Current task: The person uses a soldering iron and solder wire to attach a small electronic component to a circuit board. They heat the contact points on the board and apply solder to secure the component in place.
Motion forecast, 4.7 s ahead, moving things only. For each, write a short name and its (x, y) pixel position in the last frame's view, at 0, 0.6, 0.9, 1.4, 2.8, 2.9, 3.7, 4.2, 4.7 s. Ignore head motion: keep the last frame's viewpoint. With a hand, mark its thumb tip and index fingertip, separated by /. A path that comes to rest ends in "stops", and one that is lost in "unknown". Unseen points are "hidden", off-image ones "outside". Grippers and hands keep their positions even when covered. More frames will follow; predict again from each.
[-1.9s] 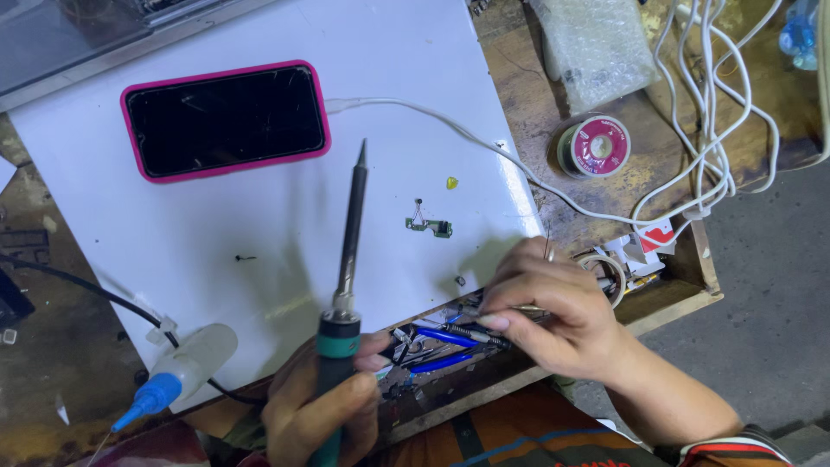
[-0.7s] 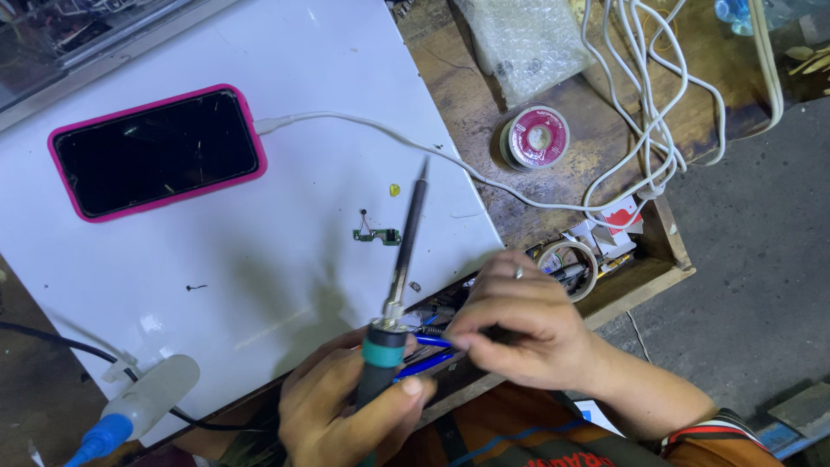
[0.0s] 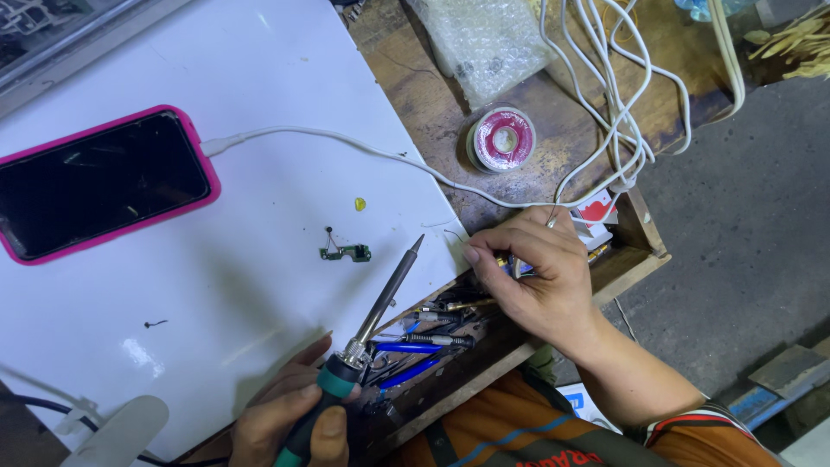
soldering iron with teal and black handle: (350, 355) (374, 344) (374, 342) (370, 340) (368, 337) (368, 335) (372, 335) (372, 335) (327, 347)
short piece of solder wire: (459, 239) (456, 237) (456, 237) (456, 237) (458, 235) (458, 236) (458, 234) (458, 235) (450, 263)
left hand: (336, 402)/(304, 384) (373, 391)/(346, 381) (376, 388)/(348, 378) (373, 384)/(345, 376) (368, 380)/(341, 373) (368, 381)/(340, 374) (370, 380)/(344, 368) (371, 383)/(345, 370) (312, 403)/(279, 385)
right hand: (472, 252)/(477, 249) (468, 251)/(475, 247) (468, 251)/(475, 247) (468, 250)/(475, 247) (468, 248)/(472, 245) (469, 249)/(474, 245) (469, 247)/(474, 246) (467, 246)/(472, 244) (464, 275)/(459, 270)

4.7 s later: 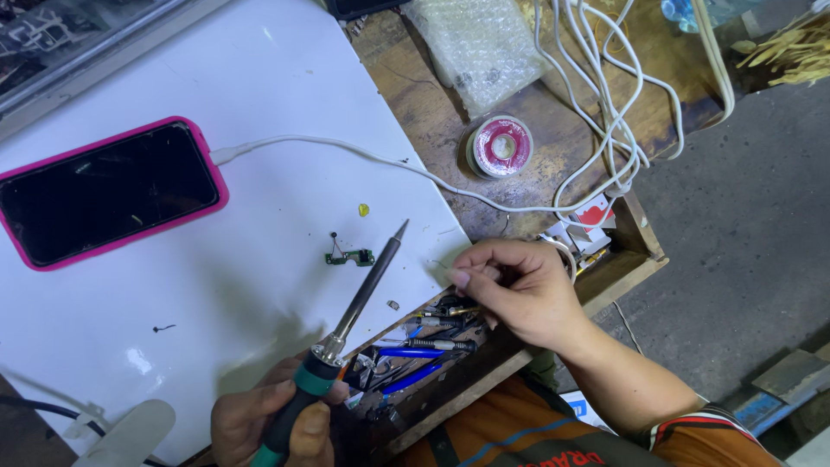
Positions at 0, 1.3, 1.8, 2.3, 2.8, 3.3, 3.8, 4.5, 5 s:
soldering iron with teal and black handle: (327, 353) (341, 361) (338, 362) (341, 360) (339, 366) (322, 386) (273, 397) (293, 391) (294, 392)
short piece of solder wire: (446, 269) (448, 260) (448, 260) (448, 259) (450, 260) (448, 278) (382, 273) (350, 258) (348, 267)
left hand: (313, 408)/(280, 391) (308, 404)/(289, 386) (304, 404)/(287, 390) (307, 405)/(290, 387) (306, 404)/(291, 396) (300, 442)/(267, 413) (245, 452)/(219, 435) (257, 451)/(263, 417) (268, 463)/(271, 417)
right hand: (460, 280)/(455, 276) (461, 269)/(455, 268) (462, 268)/(456, 269) (461, 268)/(456, 268) (463, 267)/(457, 268) (461, 289)/(459, 285) (400, 285)/(400, 272) (371, 265)/(361, 249) (366, 273)/(360, 261)

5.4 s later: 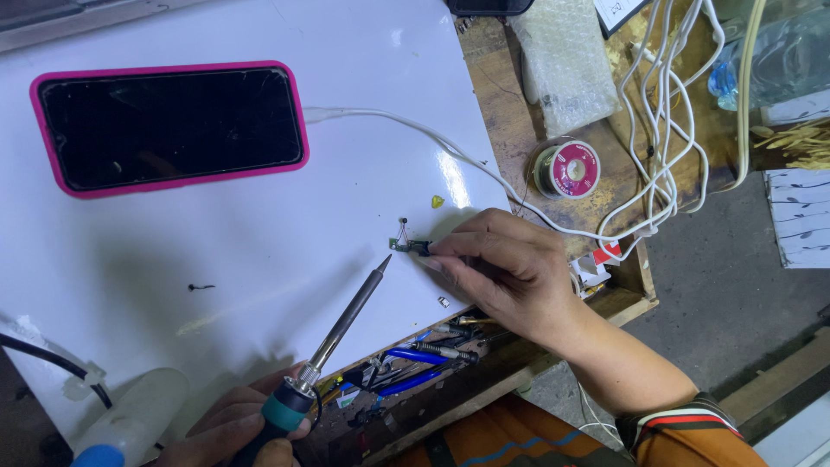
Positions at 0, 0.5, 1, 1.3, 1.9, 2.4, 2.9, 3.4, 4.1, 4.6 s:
short piece of solder wire: (420, 257) (429, 244) (428, 250) (428, 249) (430, 251) (423, 253) (420, 248) (422, 250) (413, 243) (409, 242)
left hand: (254, 438)/(278, 409) (250, 437)/(264, 408) (282, 424)/(281, 401) (279, 429)/(248, 402) (266, 439)/(251, 399) (278, 430)/(262, 396) (283, 425)/(279, 400) (279, 427)/(250, 396) (285, 422)/(259, 394) (292, 422)/(252, 402)
right hand: (441, 262)/(440, 248) (445, 253)/(448, 242) (444, 257)/(446, 243) (442, 256)/(444, 242) (448, 258)/(450, 247) (443, 262)/(444, 249) (441, 256)/(439, 239) (439, 258)/(444, 244) (436, 252)/(432, 238) (430, 250)/(423, 235)

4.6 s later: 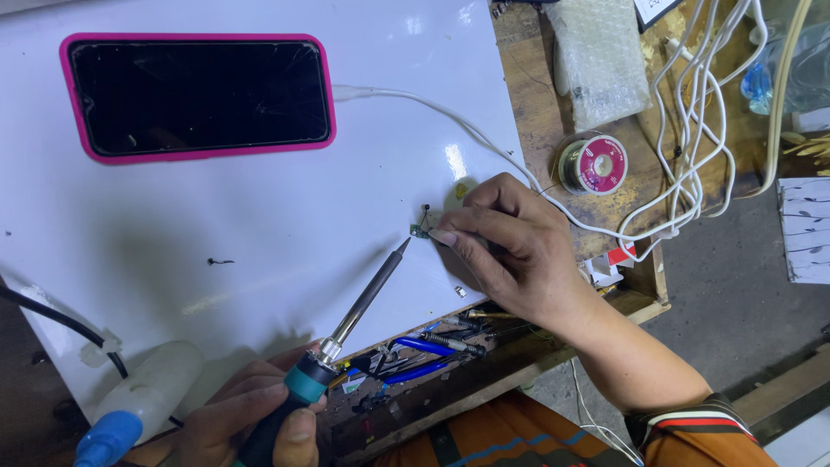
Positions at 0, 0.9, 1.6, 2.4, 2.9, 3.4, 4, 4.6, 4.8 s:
soldering iron with teal and black handle: (323, 355) (330, 349) (329, 347) (332, 345) (331, 345) (335, 345) (339, 340) stops
left hand: (302, 405)/(263, 382) (310, 397)/(275, 375) (313, 398)/(278, 377) (315, 398)/(284, 372) (317, 398)/(285, 375) (321, 398)/(285, 373) (325, 393)/(288, 371) (324, 393)/(295, 377) (328, 392)/(297, 377)

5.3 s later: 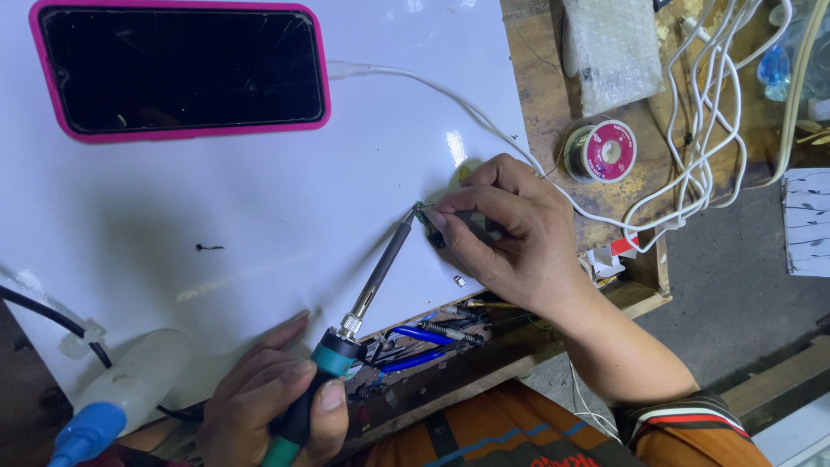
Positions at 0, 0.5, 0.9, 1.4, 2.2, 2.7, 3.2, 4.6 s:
soldering iron with teal and black handle: (346, 331) (347, 329) (347, 327) (349, 328) (341, 330) (347, 321) (347, 318) (309, 293)
short piece of solder wire: (427, 209) (427, 208) (427, 207) (427, 208) (428, 209) (428, 194) (431, 186) hidden
small green circuit board with wired component: (429, 224) (429, 223) (428, 223) (429, 222) (428, 223) (432, 215) (434, 214) (449, 242)
left hand: (336, 376)/(300, 369) (334, 373)/(300, 366) (335, 367)/(302, 365) (333, 370)/(306, 367) (326, 374)/(295, 363) (336, 357)/(300, 356) (341, 360)/(308, 351) (324, 342)/(278, 350)
right hand: (445, 221)/(447, 202) (448, 220)/(447, 202) (445, 219)/(447, 201) (447, 218)/(447, 200) (444, 222)/(445, 203) (445, 203)/(446, 185) (439, 193)/(446, 177) (476, 220)/(469, 193)

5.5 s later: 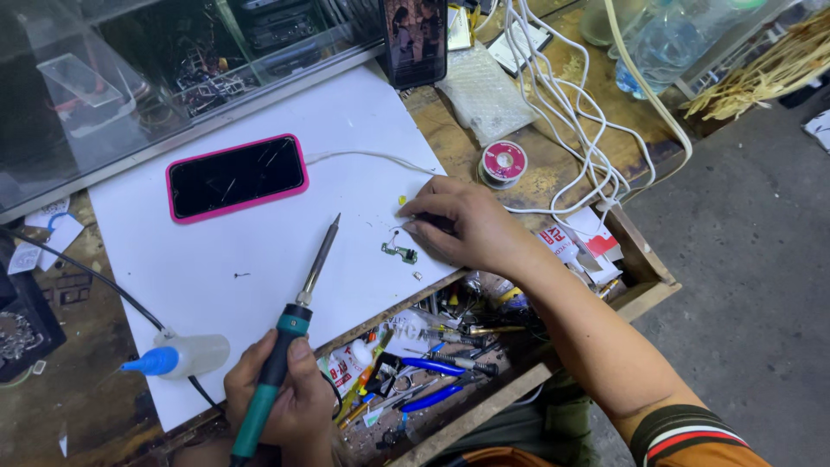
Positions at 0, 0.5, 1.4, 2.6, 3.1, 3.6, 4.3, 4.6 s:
soldering iron with teal and black handle: (301, 304) (296, 325) (324, 348) (319, 335) stops
short piece of solder wire: (402, 226) (396, 221) (391, 235) hidden (355, 216) stops
small green circuit board with wired component: (399, 253) (399, 253) (388, 251) (389, 250) (389, 250) (388, 246) stops
left hand: (295, 346)/(264, 342) (288, 372)/(286, 372) (310, 390)/(282, 383) (306, 377)/(276, 369) (309, 372)/(294, 371) stops
right hand: (415, 230)/(406, 216) (409, 226)/(410, 215) (401, 239)/(400, 229) (430, 188)/(416, 160) (400, 210)/(397, 195) (374, 234)/(375, 223) stops

